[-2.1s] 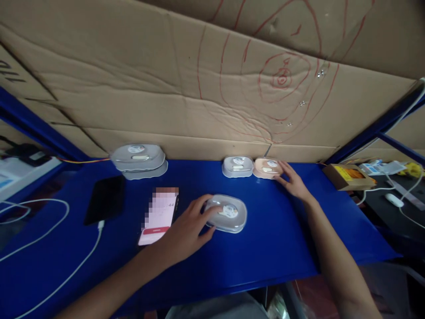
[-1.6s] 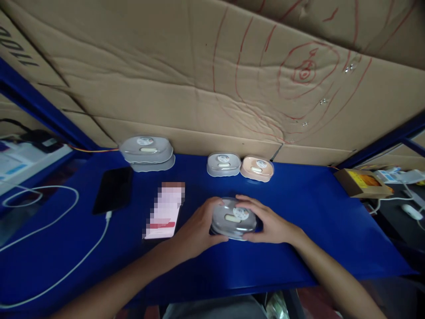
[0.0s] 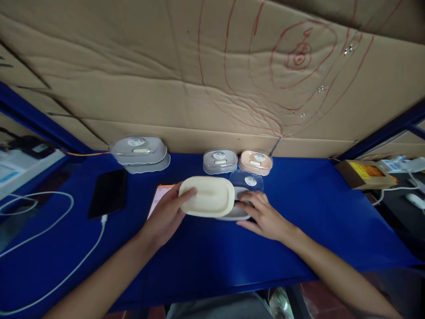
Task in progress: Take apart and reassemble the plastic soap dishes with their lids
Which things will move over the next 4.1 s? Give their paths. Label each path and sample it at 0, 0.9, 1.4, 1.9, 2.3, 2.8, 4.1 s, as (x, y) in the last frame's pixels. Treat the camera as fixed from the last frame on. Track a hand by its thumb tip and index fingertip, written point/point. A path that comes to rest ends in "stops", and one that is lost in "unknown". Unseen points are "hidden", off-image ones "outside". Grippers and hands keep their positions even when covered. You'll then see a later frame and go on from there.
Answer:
grey soap dish shell: (238, 206) (221, 208) (215, 207) (219, 207) (233, 203) (291, 182) (257, 164)
grey soap dish shell: (220, 162) (220, 162) (220, 162) (220, 162) (220, 162) (222, 163) (222, 209)
clear lid with sticker: (246, 182) (246, 182) (238, 183) (218, 203) (234, 198) (294, 178) (258, 160)
clear lid with sticker: (220, 158) (220, 158) (220, 158) (220, 158) (220, 158) (222, 159) (243, 186)
cream soap dish base: (207, 197) (221, 207) (215, 206) (219, 205) hidden hidden hidden
left hand: (199, 189)/(199, 183) (210, 200)/(216, 194) (204, 194)/(208, 195) (208, 200)/(215, 193) (213, 199)/(211, 184) (219, 171)/(219, 156) (218, 222)/(209, 186)
right hand: (238, 223)/(235, 206) (232, 232)/(225, 207) (250, 197)/(245, 180) (236, 224)/(226, 209) (245, 220)/(238, 200) (299, 191)/(297, 177) (249, 203)/(245, 183)

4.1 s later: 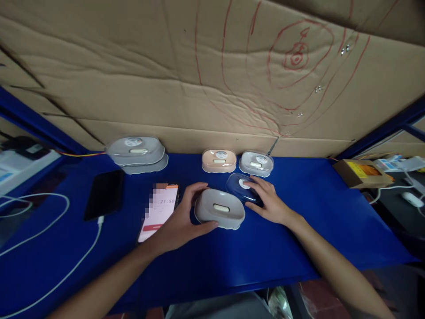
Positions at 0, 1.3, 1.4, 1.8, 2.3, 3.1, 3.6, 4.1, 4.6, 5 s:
grey soap dish shell: (220, 209) (239, 195) (233, 204) (225, 212) (216, 205) (221, 209) (220, 211) (220, 212) (215, 205) (221, 214)
cream soap dish base: (221, 209) (207, 204) (202, 203) (223, 211) (216, 203) (221, 207) (221, 209) (220, 210) (215, 204) (219, 212)
left hand: (216, 222)/(207, 187) (209, 207)/(202, 184) (209, 205)/(202, 184) (207, 200)/(216, 191) (204, 193)/(210, 190) (204, 193)/(212, 197) (204, 196)/(215, 196) (204, 199)/(217, 197) (198, 190)/(211, 192) (206, 198)/(219, 200)
right hand: (248, 203)/(244, 184) (250, 218)/(243, 199) (245, 224)/(241, 203) (240, 225)/(223, 215) (238, 222)/(235, 193) (236, 229)/(232, 200) (236, 233)/(232, 200) (235, 231)/(230, 203) (246, 205)/(245, 180) (237, 238)/(225, 210)

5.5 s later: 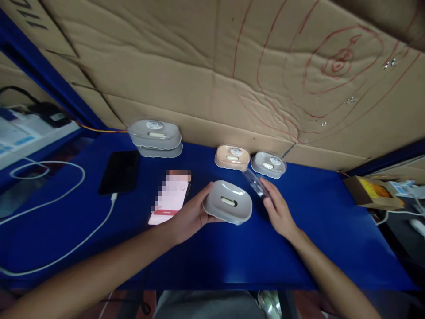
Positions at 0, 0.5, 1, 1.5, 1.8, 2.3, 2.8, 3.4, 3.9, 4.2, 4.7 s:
grey soap dish shell: (228, 203) (234, 207) (236, 212) (303, 188) (301, 175) (253, 162) stops
peach soap dish shell: (232, 158) (232, 158) (232, 158) (232, 158) (236, 158) (242, 212) (233, 221) (240, 209) (275, 184) (240, 219) (235, 215)
clear lid with sticker: (254, 183) (236, 205) (238, 211) (305, 185) (302, 171) (254, 158) stops
clear lid with sticker: (233, 153) (233, 153) (233, 153) (233, 153) (238, 154) (244, 209) (253, 192) (259, 186) stops
cream soap dish base: hidden hidden hidden hidden hidden hidden (232, 221) (230, 232) (223, 205) (222, 228) (235, 212)
left hand: (214, 184)/(228, 189) (218, 191)/(232, 192) (233, 216)/(235, 194) (230, 200)/(235, 185) (229, 172)/(233, 157) (226, 223)/(239, 200) (219, 240)/(230, 192) (227, 236)/(229, 188) (227, 211)/(220, 185) (227, 212)/(231, 198) (218, 191)/(230, 198)
right hand: (260, 202)/(259, 181) (243, 230)/(242, 205) (248, 230)/(247, 198) (309, 199)/(310, 180) (306, 184)/(305, 170) (261, 208)/(265, 177) (252, 208)/(250, 186) (245, 231)/(243, 213) (296, 190)/(270, 185) (251, 237)/(245, 217) (252, 230)/(238, 218)

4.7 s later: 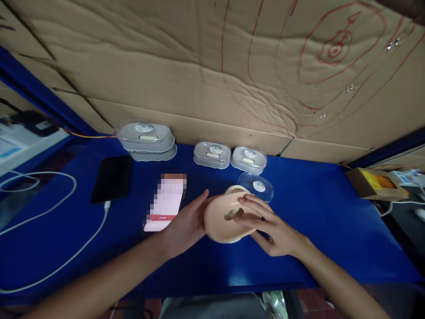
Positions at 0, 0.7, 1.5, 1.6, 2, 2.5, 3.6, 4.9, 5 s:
grey soap dish shell: (212, 155) (212, 155) (212, 155) (212, 155) (212, 155) (212, 155) (212, 155) (228, 211) (229, 213)
peach soap dish shell: (232, 217) (235, 211) (228, 216) (228, 216) (222, 210) (226, 225) (225, 225) (284, 167) (277, 164)
clear lid with sticker: (212, 151) (212, 151) (212, 151) (212, 151) (212, 151) (212, 151) (212, 151) (230, 209) (230, 211)
clear lid with sticker: (256, 186) (256, 186) (256, 186) (256, 186) (255, 187) (227, 223) (227, 223) (286, 163) (278, 160)
cream soap dish base: (232, 214) (234, 210) (230, 214) (230, 213) (223, 208) hidden hidden hidden hidden
left hand: (213, 193)/(228, 199) (211, 192)/(228, 198) (228, 218)/(239, 195) (230, 220)/(238, 196) (213, 192)/(226, 197) (215, 195)/(238, 207) (217, 197)/(236, 207) (225, 229)/(231, 209) (224, 236)/(232, 205)
right hand: (251, 231)/(236, 220) (253, 225)/(239, 219) (254, 223)/(234, 221) (253, 225)/(232, 222) (255, 202)/(256, 179) (240, 249)/(233, 217) (237, 247)/(234, 222) (291, 176)/(290, 161) (281, 176)/(283, 158)

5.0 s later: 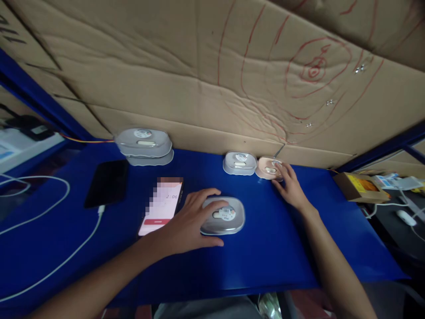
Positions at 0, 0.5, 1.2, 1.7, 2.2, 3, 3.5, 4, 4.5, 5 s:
grey soap dish shell: (223, 216) (226, 221) (224, 214) (260, 181) (226, 213) (218, 210) (219, 216) (227, 216) (230, 215) (285, 190)
grey soap dish shell: (240, 164) (240, 164) (240, 164) (240, 164) (240, 164) (240, 164) (240, 164) (240, 164) (240, 164) (220, 162)
peach soap dish shell: (269, 168) (254, 166) stops
clear lid with sticker: (224, 213) (236, 202) (237, 185) (237, 185) (237, 185) (216, 207) (220, 213) (229, 213) (232, 221) (286, 186)
clear lid with sticker: (240, 159) (240, 159) (240, 159) (240, 159) (240, 159) (240, 159) (240, 159) (240, 159) (240, 159) (220, 157)
clear lid with sticker: (270, 165) (255, 163) stops
cream soap dish base: hidden (225, 220) (223, 235) (219, 217) (217, 217) (219, 209) hidden hidden hidden hidden
left hand: (218, 239)/(226, 208) (221, 246)/(219, 193) (224, 233)/(216, 186) (212, 200)/(210, 187) (207, 192)/(217, 189) (206, 192)/(212, 190) (213, 197)/(219, 197) (214, 198)/(219, 196) (214, 224)/(219, 205) (217, 178)/(223, 164)
right hand: (274, 180)/(275, 163) (242, 226)/(236, 199) (233, 239)/(227, 219) (279, 188)/(255, 182) (236, 235)/(230, 210) (241, 223)/(233, 200) (235, 239)/(227, 213) (240, 242)/(241, 190) (252, 223)/(240, 196) (298, 182)/(295, 188)

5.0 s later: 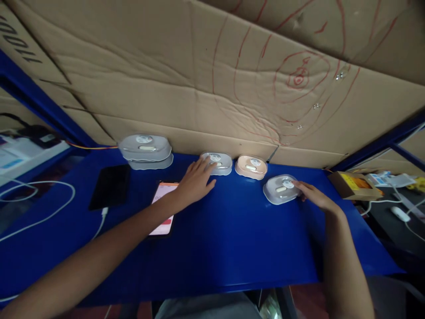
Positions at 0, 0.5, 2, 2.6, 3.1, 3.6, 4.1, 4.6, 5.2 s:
grey soap dish shell: (281, 190) hidden (249, 167) stops
grey soap dish shell: (218, 164) (231, 224) (249, 189) (223, 214) (235, 218) (275, 207) (246, 209) (244, 208) (290, 178)
peach soap dish shell: (251, 167) (251, 167) (251, 167) (251, 167) (251, 167) (251, 167) (251, 167) (251, 167) (219, 174)
clear lid with sticker: (282, 186) hidden (251, 164) stops
clear lid with sticker: (217, 159) (231, 221) (241, 185) (241, 185) (241, 185) (245, 188) (248, 202) (247, 204) (292, 174)
clear lid with sticker: (252, 164) (252, 164) (252, 164) (252, 164) (252, 164) (252, 164) (252, 164) (252, 164) (220, 169)
cream soap dish base: hidden hidden (218, 222) (222, 214) (235, 217) (276, 207) hidden hidden hidden
left hand: (215, 180)/(220, 166) (220, 244)/(235, 220) (209, 239)/(217, 196) (207, 199)/(213, 194) (212, 208)/(216, 191) (233, 203)/(242, 182) (237, 216)/(239, 198) (238, 224)/(243, 203) (215, 186)/(221, 174)

